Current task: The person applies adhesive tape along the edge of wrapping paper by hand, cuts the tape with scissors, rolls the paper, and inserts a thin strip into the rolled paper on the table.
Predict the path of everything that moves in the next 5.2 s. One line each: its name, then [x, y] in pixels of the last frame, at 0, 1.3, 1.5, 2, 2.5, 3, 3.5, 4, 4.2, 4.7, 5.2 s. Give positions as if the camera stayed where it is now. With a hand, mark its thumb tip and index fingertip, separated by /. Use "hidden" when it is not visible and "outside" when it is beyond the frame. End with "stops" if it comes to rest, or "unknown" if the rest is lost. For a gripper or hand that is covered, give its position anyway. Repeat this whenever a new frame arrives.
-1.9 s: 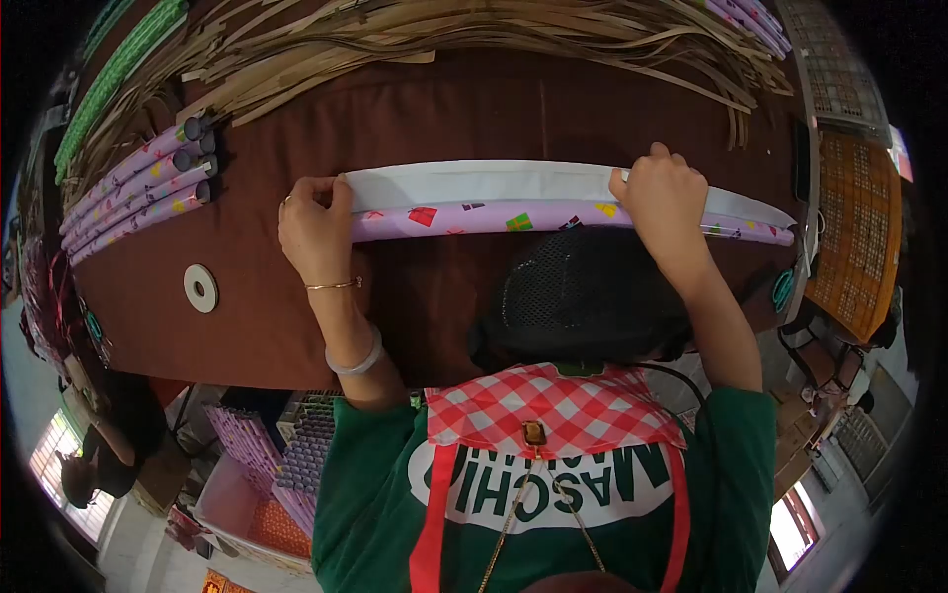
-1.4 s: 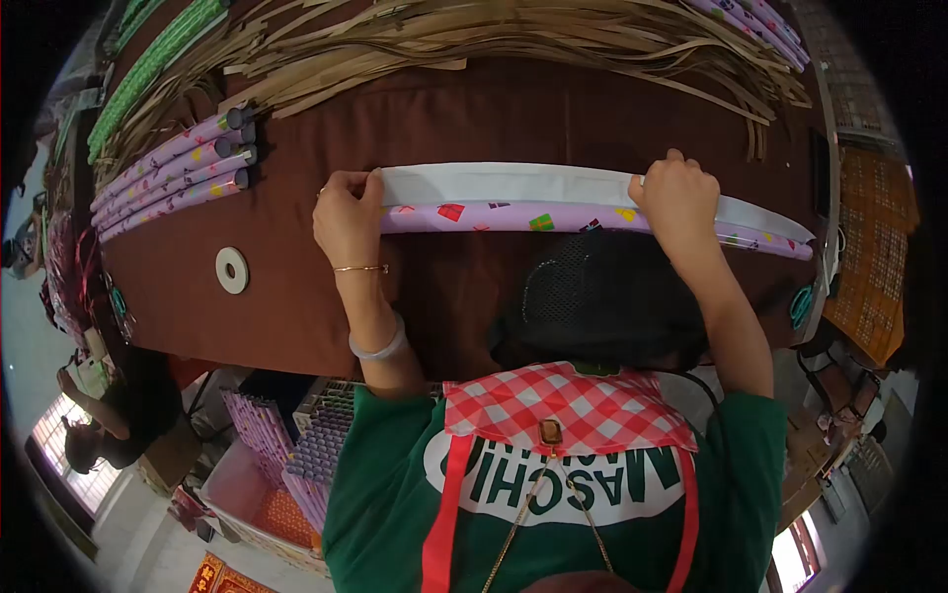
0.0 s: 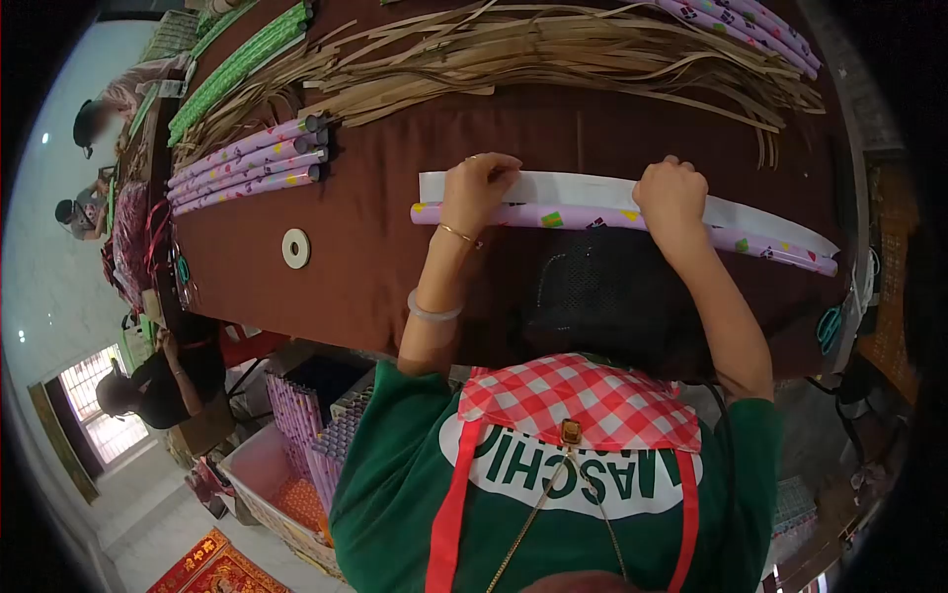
purple patterned wrapping paper roll with loose white edge: [610, 211] [621, 213] [615, 216] [631, 217] [629, 217] [627, 219] [625, 217] [633, 219] [629, 220] [631, 216] [642, 219]
left hand: [515, 172]/[515, 162] [599, 194]/[609, 183] [566, 185]/[574, 177] [610, 200]/[628, 187] [622, 210]/[636, 194] [613, 197]/[633, 193] stops
right hand: [656, 178]/[662, 182] [659, 181]/[663, 183] [657, 182]/[666, 186] [649, 190]/[660, 189] [651, 195]/[659, 188] [638, 195]/[660, 191] [647, 193]/[658, 190] [640, 188]/[667, 190] [636, 180]/[676, 192] [710, 186]/[736, 219] [787, 228]/[792, 246]

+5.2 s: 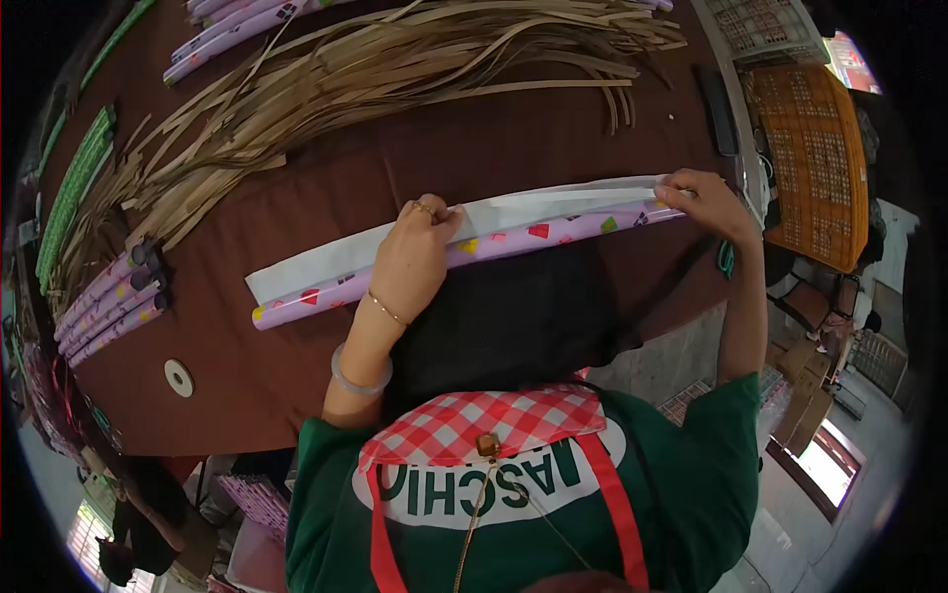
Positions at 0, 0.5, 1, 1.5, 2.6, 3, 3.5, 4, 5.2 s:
purple patterned wrapping paper roll with loose white edge: [483, 240] [508, 234] [513, 235] [510, 234] [504, 237] [503, 237] [499, 234] [509, 229] [524, 226]
white adhesive tape roll: [678, 193] [682, 188] [679, 189] [669, 185] [653, 183] [646, 184] hidden hidden hidden
left hand: [444, 231]/[460, 215] [437, 241]/[457, 213] [436, 244]/[457, 213] [436, 245]/[456, 212] [437, 244]/[452, 214] [435, 245]/[454, 215] [433, 238]/[456, 217] [477, 218]/[504, 197] [496, 214]/[522, 202]
right hand: [658, 191]/[668, 202] [665, 191]/[672, 193] [661, 184]/[676, 192] [653, 179]/[676, 186] [641, 178]/[665, 185] [638, 180]/[659, 184] [639, 177]/[656, 180] [636, 176]/[653, 177] [645, 175]/[651, 180]

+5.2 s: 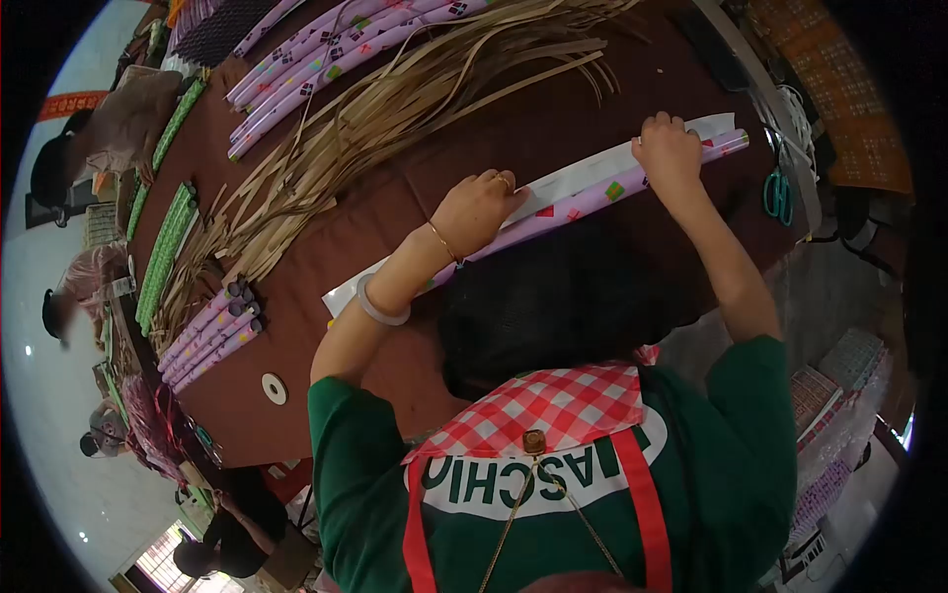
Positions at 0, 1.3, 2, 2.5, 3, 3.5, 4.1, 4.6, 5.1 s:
purple patterned wrapping paper roll with loose white edge: [539, 213] [565, 215] [574, 209] [575, 211] [583, 212] [589, 212] [584, 213] stops
white adhesive tape roll: hidden hidden hidden [666, 142] [723, 120] [729, 124] [720, 125] [716, 126] [709, 127]
left hand: [505, 207]/[527, 191] [574, 178]/[591, 168] [612, 165]/[612, 160] [619, 163]/[622, 156] [609, 167]/[616, 158] [606, 174]/[617, 157] [607, 173]/[625, 150] [604, 172]/[605, 170] [604, 171]/[606, 168]
right hand: [648, 135]/[655, 138] [647, 139]/[656, 138] [644, 143]/[655, 138] [663, 156]/[673, 140] [712, 133]/[714, 127] [716, 127]/[721, 119] [709, 125]/[724, 115] stops

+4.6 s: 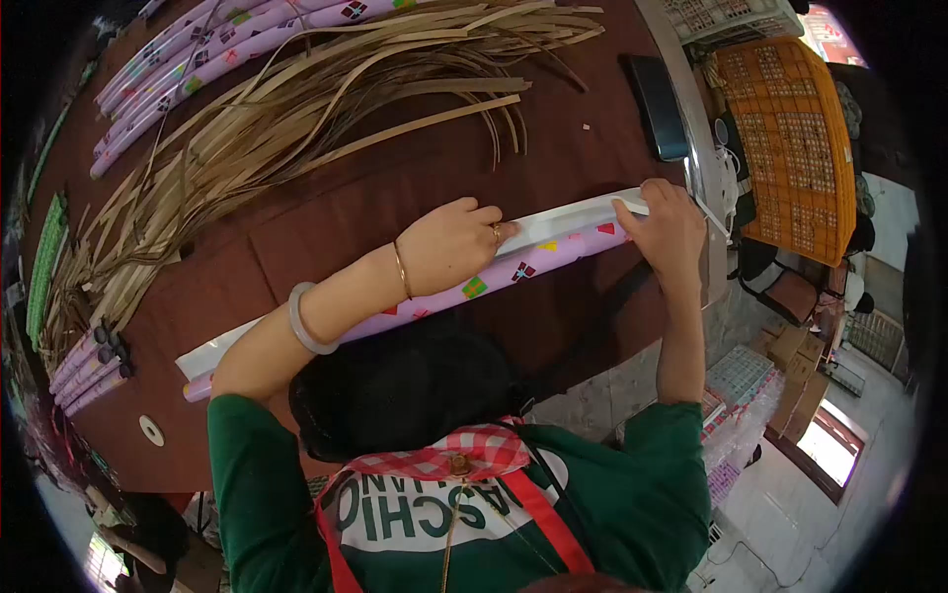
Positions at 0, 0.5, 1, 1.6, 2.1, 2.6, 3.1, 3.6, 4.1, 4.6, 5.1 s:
purple patterned wrapping paper roll with loose white edge: [447, 295] [445, 294] [445, 294] [448, 285] [454, 288] [460, 286] [458, 287] [462, 289] [466, 289] [462, 289] [470, 278]
white adhesive tape roll: [635, 208] [627, 206] [621, 205] hidden hidden [676, 204] [671, 195] [666, 191] [663, 192] [660, 193] [667, 206]
left hand: [482, 253]/[485, 246] [482, 252]/[486, 245] [482, 250]/[492, 239] [529, 230]/[546, 220] [584, 221]/[589, 214] [587, 220]/[597, 211] [584, 215]/[604, 206] [604, 206]/[625, 201] stops
right hand: [623, 203]/[648, 197] [618, 203]/[641, 196] [617, 202]/[634, 192] [617, 204]/[633, 194] [618, 205]/[636, 191] [663, 210]/[687, 210] [658, 195]/[692, 189] [655, 194]/[687, 184] [658, 195]/[687, 186] [657, 197]/[686, 187] [711, 264]/[725, 259]

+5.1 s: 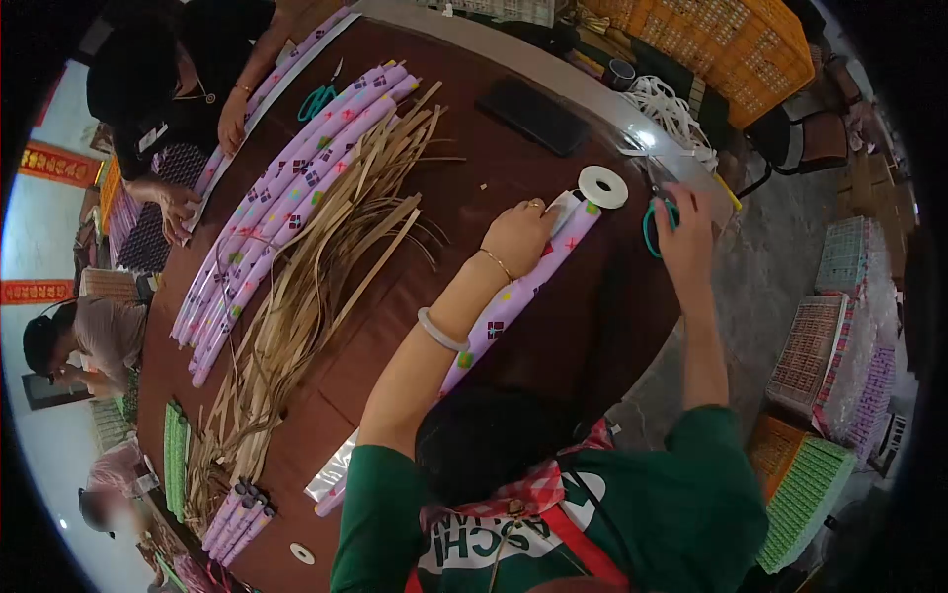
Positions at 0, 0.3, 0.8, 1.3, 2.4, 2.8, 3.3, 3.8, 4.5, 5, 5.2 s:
teal-handled scissors: [659, 212] [662, 217] [681, 257] [635, 238] [606, 205] stops
right hand: [658, 203]/[668, 186] [663, 240]/[679, 216] [694, 270]/[672, 257] [629, 256]/[637, 228] [614, 222]/[636, 202] [614, 226]/[637, 204] [608, 222]/[635, 210] [601, 215]/[628, 215] [597, 217]/[635, 214] [591, 213]/[624, 224] [592, 215]/[624, 227]

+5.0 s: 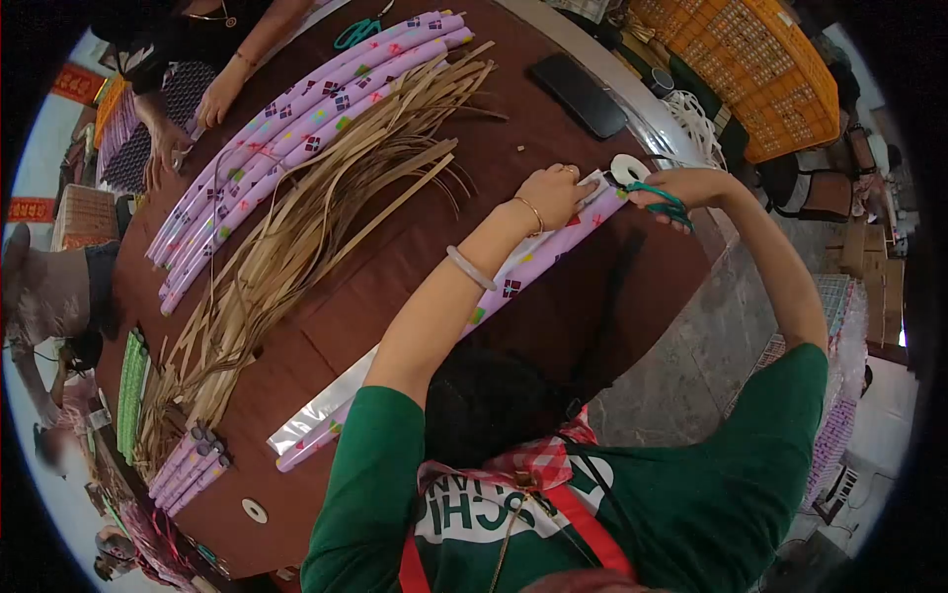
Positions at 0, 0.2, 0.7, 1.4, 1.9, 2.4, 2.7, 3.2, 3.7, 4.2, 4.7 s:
purple patterned wrapping paper roll with loose white edge: [480, 310] [479, 309] [477, 311] [478, 307] [476, 306] [480, 308] [429, 326] [393, 337] [397, 334] [485, 301] [477, 307]
white adhesive tape roll: [630, 170] [630, 170] [630, 170] [630, 170] [656, 177] [678, 189] stops
teal-handled scissors: [643, 191] [642, 190] [642, 191] [684, 203] [705, 218] stops
left hand: [576, 206]/[595, 188] [576, 206]/[595, 188] [577, 206]/[595, 186] [578, 205]/[596, 186] [574, 205]/[596, 184] [575, 206]/[590, 177] [577, 216]/[580, 192] [576, 215]/[575, 197] [581, 210]/[574, 198] [574, 205]/[588, 177] [539, 195]/[539, 157]
right hand: [629, 195]/[652, 214] [629, 197]/[652, 217] [634, 200]/[657, 213] [681, 211]/[694, 187] [648, 203]/[658, 188] [609, 167]/[610, 163] [601, 168]/[606, 165] [606, 151]/[613, 150] [612, 151]/[613, 149] [672, 172]/[669, 166] [670, 173]/[667, 164]

